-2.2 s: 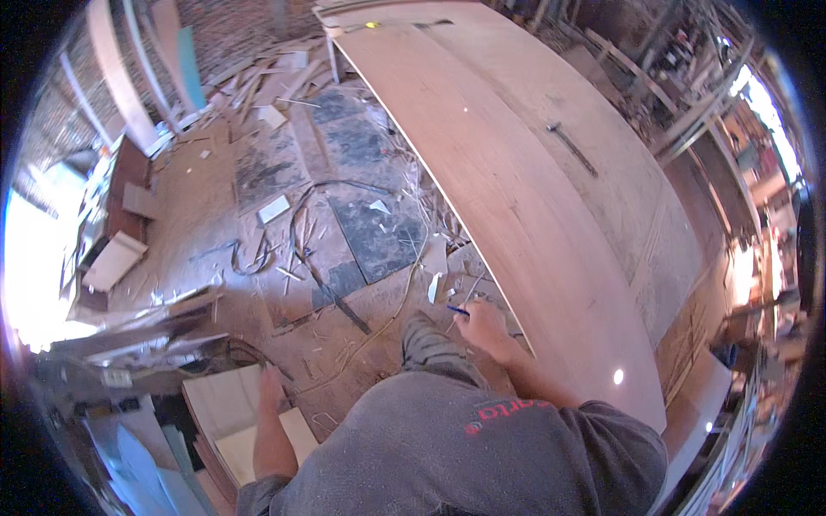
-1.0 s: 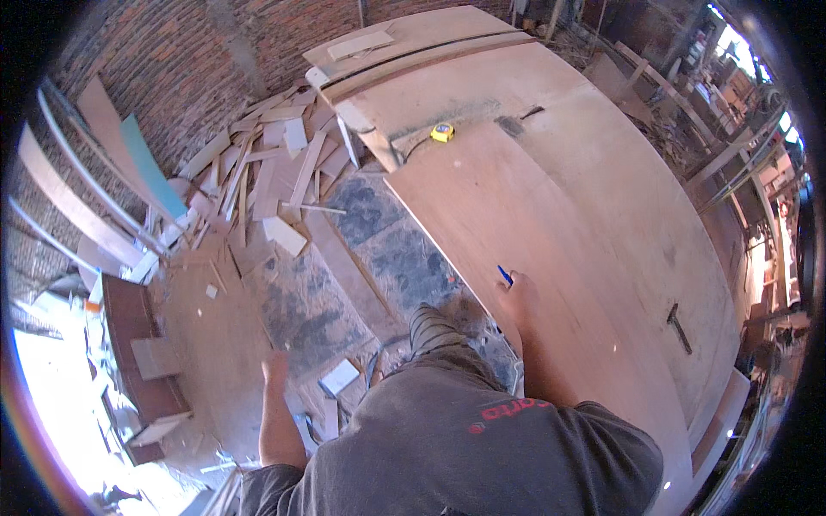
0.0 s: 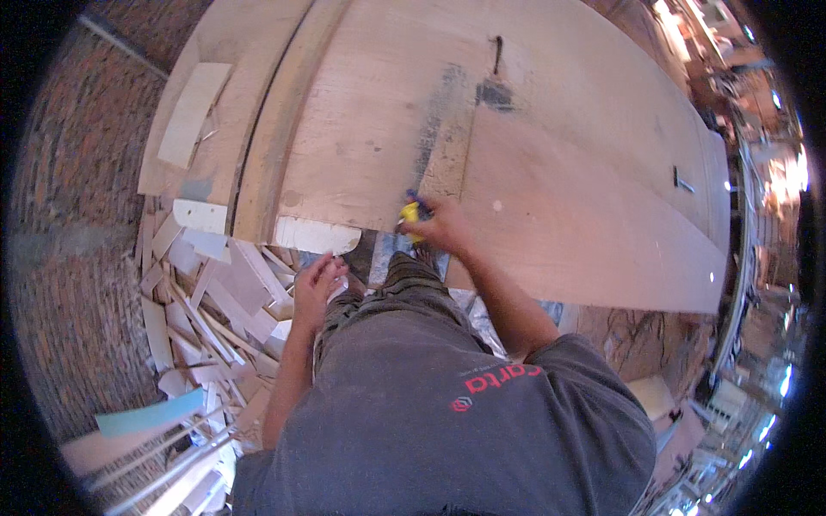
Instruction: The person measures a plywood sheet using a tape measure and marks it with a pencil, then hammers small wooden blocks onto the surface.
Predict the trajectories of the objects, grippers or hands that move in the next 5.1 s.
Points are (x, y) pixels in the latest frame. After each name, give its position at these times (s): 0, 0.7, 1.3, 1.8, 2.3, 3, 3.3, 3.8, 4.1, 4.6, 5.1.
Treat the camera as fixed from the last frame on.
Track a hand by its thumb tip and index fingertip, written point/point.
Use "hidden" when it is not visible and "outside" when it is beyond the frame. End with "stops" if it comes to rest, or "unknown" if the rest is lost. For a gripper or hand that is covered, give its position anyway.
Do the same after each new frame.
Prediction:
blue pen: (418, 203) (461, 168) (273, 169) (243, 146) (263, 152) stops
yellow tape measure: (412, 218) (324, 251) (282, 258) (250, 237) (378, 270) (532, 300) (538, 283) (658, 241) (660, 204) (653, 189) (642, 184)
left hand: (332, 266)/(335, 256) (318, 251)/(326, 231) (277, 252)/(297, 240) (251, 228)/(262, 229) (380, 259)/(387, 249) (512, 293)/(505, 296) (516, 274)/(510, 272) (471, 137)/(468, 134) (453, 120)/(448, 114) (456, 101)/(451, 101) (423, 107)/(413, 108)
right hand: (407, 227)/(414, 205) (456, 188)/(465, 162) (275, 190)/(273, 172) (258, 166)/(255, 149) (376, 291)/(372, 252) (516, 303)/(525, 293) (527, 286)/(527, 276) (636, 246)/(636, 242) (644, 205)/(644, 202) (638, 189)/(637, 187) (627, 183)/(626, 180)

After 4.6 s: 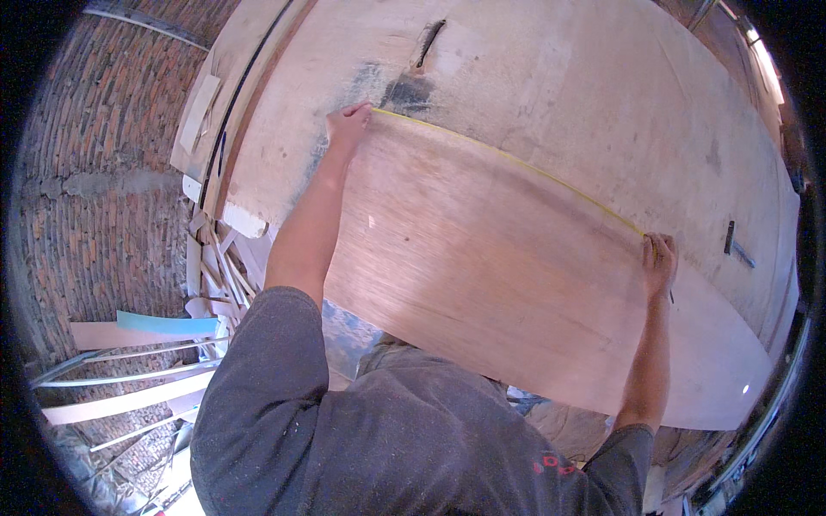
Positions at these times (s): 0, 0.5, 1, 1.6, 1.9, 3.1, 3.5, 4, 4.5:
yellow tape measure: (654, 243) (649, 231) (647, 240) (645, 239) (644, 239) (646, 238) (640, 262) (558, 358) (566, 312)
long reddish plywood sheet: (568, 297) (568, 297) (568, 297) (568, 297) (568, 297) (568, 297) (568, 297) (565, 286) (610, 317)
left hand: (369, 103)/(371, 103) (349, 111)/(347, 111) (362, 105)/(361, 104) (360, 105)/(359, 103) (359, 105)/(357, 103) (323, 205)/(313, 204) (323, 273)/(307, 270) (342, 271)/(334, 272) (407, 293)/(396, 290)
right hand: (650, 240)/(650, 236) (638, 227)/(641, 222) (637, 234)/(641, 230) (634, 232)/(639, 231) (634, 233)/(639, 230) (637, 232)/(643, 229) (633, 256)/(637, 253) (555, 345)/(558, 343) (561, 297)/(562, 296)

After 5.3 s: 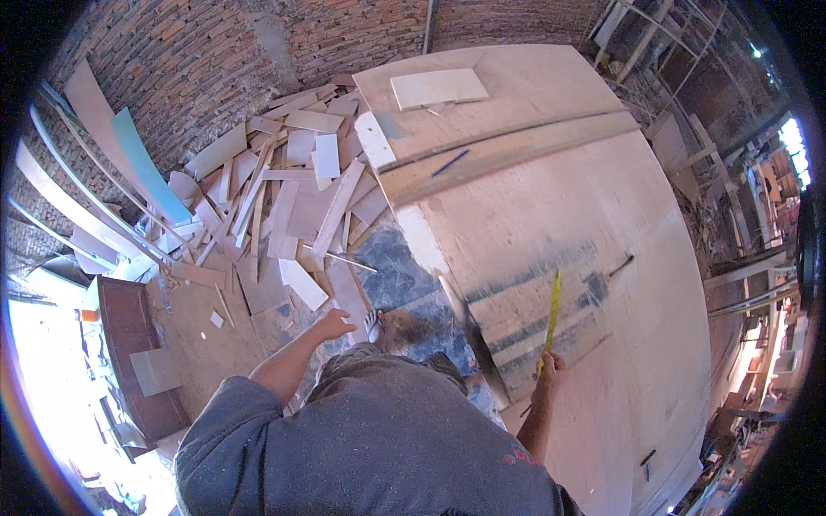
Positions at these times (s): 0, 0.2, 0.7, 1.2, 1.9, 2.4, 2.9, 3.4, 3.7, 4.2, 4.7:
blue pen: (450, 163) (450, 163) (450, 163) (450, 163) (449, 164) (445, 168) (466, 149) (409, 128) (439, 114) (445, 120) (445, 120)
yellow tape measure: (543, 368) (509, 326) (434, 118) (424, 110) stops
left hand: (356, 325)/(347, 317) (332, 288)/(324, 286) (350, 232)/(345, 234) (361, 150)/(353, 166) (354, 145)/(348, 156) (355, 147)/(353, 155) (361, 140)/(359, 151) (360, 150)/(356, 160) (360, 152)/(357, 160) (371, 138)/(363, 144) (371, 115)/(368, 122)
right hand: (547, 355)/(545, 353) (521, 311)/(508, 309) (423, 123)/(442, 115) (447, 172)/(463, 170) (452, 167)/(464, 180) (449, 170)/(454, 184) (480, 153)/(478, 157) (405, 144)/(414, 152) (424, 122)/(437, 133) (431, 252)/(443, 263) (440, 271)/(438, 271)

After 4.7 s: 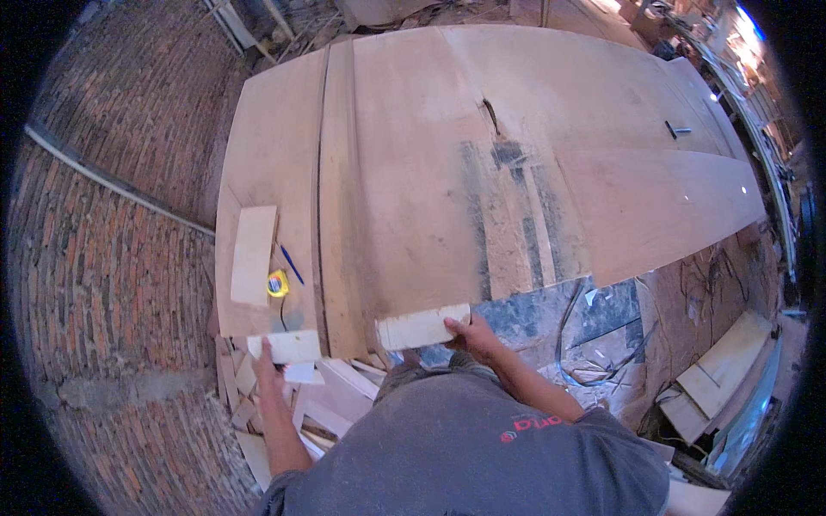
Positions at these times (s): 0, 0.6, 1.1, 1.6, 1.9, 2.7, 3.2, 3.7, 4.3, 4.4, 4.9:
long reddish plywood sheet: (665, 206) (665, 206) (665, 206) (665, 206) (665, 206) (719, 211) (677, 184) (681, 193) (648, 199) stops
wooden T-square guide: (341, 213) (469, 204) (442, 193) (420, 177) (421, 167) stops
hammer: (678, 130) (678, 130) (678, 130) (678, 130) (678, 130) (678, 130) (678, 130) (678, 130) (672, 128) (671, 127) (665, 232)
left hand: (266, 338)/(272, 340) (446, 364)/(436, 376) (365, 335)/(401, 336) (359, 331)/(367, 334) (392, 289)/(379, 279) (641, 253)/(637, 232) (652, 211)/(646, 187) (659, 220)/(646, 193) (655, 289)/(642, 286) (650, 303)/(636, 304) (578, 393)/(568, 401)
right hand: (449, 321)/(447, 319) (609, 291)/(610, 276) (452, 371)/(445, 343) (501, 380)/(509, 365) (544, 392)/(547, 391) (643, 385)/(641, 386) (675, 322)/(672, 329) (689, 172)/(689, 168) (664, 130)/(661, 125) (663, 129)/(660, 124) (659, 230)/(650, 227)

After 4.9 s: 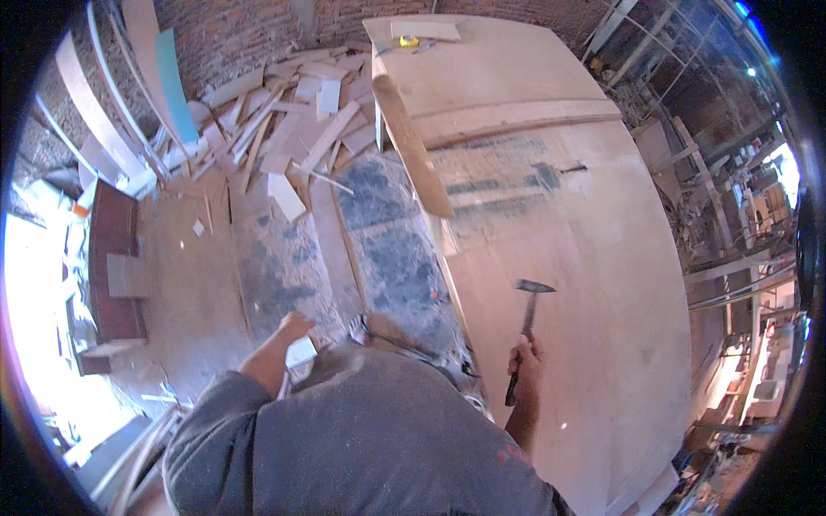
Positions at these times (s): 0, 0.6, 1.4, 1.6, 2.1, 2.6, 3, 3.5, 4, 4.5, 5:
wooden T-square guide: (510, 120) (510, 120) (493, 130) (494, 132) (479, 114) (418, 108) (415, 108) (414, 108) (429, 104) (482, 54) (499, 82)
hammer: (525, 333) (471, 164) (461, 129) (456, 131) (472, 146) (503, 105) (501, 92) (501, 89) (527, 128) (523, 286) (520, 238)
left hand: (313, 330)/(305, 325) (361, 189)/(358, 198) (395, 140)/(387, 155) (393, 144)/(388, 159) (365, 119)/(370, 129) (267, 134)/(267, 143) (267, 136)/(264, 145) (262, 142)/(258, 149) (263, 133)/(261, 140) (361, 39)/(353, 38) (418, 53)/(434, 44)
right hand: (523, 339)/(523, 330) (473, 186)/(481, 176) (462, 157)/(471, 147) (457, 156)/(467, 148) (469, 165)/(477, 164) (498, 128)/(511, 116) (501, 119)/(509, 102) (505, 113)/(512, 99) (524, 149)/(534, 144) (520, 276)/(538, 283) (461, 113)/(482, 132)

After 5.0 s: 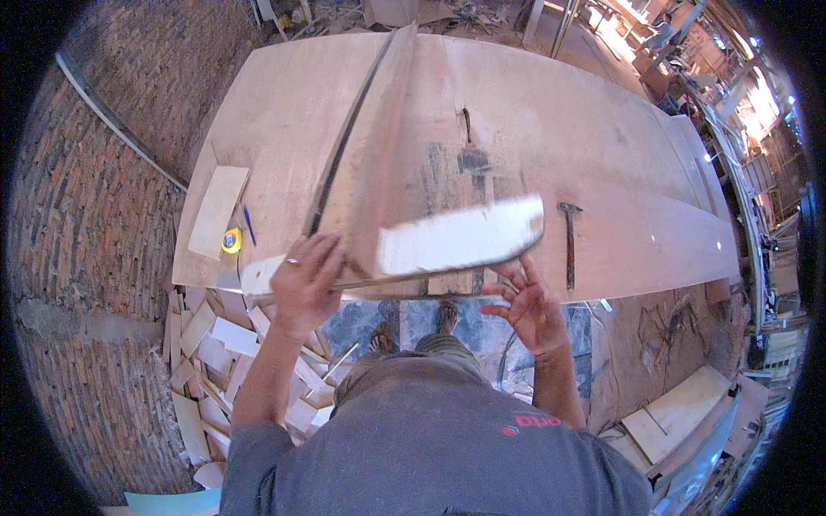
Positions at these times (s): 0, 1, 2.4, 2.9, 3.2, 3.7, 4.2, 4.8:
wooden T-square guide: (365, 161) (386, 216) (351, 214) (352, 214) (351, 211) (349, 213) (354, 212) (361, 201)
hammer: (569, 243) (569, 243) (576, 244) (473, 211) (373, 186) (359, 189) (358, 184) (576, 237)
left hand: (339, 274)/(342, 248) (385, 344)/(396, 323) (359, 344)/(357, 341) (362, 339)/(361, 345) (364, 340)/(363, 347) (367, 341)/(365, 349) (368, 341)/(361, 349) (269, 350)/(269, 345)
right hand: (547, 288)/(515, 250) (474, 327)/(473, 331) (568, 236)/(582, 238) (474, 215)/(476, 201) (392, 199)/(380, 176) (381, 198)/(366, 178) (383, 196)/(368, 179) (549, 251)/(555, 236)

